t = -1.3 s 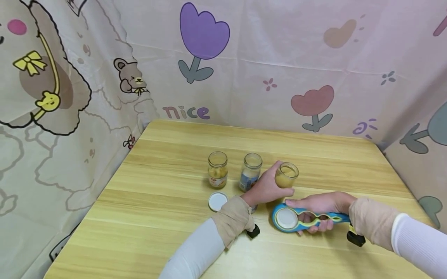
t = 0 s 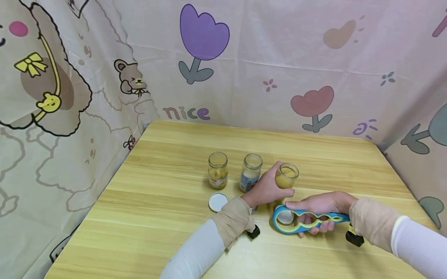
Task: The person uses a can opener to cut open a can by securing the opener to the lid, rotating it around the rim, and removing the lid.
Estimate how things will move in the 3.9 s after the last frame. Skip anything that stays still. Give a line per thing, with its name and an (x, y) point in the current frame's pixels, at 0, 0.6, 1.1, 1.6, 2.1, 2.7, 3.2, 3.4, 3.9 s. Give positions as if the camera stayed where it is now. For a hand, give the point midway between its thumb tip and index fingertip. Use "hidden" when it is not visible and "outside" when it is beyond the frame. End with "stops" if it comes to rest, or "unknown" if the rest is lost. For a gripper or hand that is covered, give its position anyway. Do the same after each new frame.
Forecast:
blue and yellow jar opener: (307, 220) (326, 213) (345, 202) (338, 197) (335, 194) (330, 197) stops
left hand: (291, 181) (292, 181) (291, 180) (291, 181) (291, 181) (291, 182) (291, 182) (291, 181) (285, 171)
right hand: (292, 223) (308, 214) (325, 197) (323, 190) (321, 190) (317, 202) (317, 200) (316, 196) (317, 191)

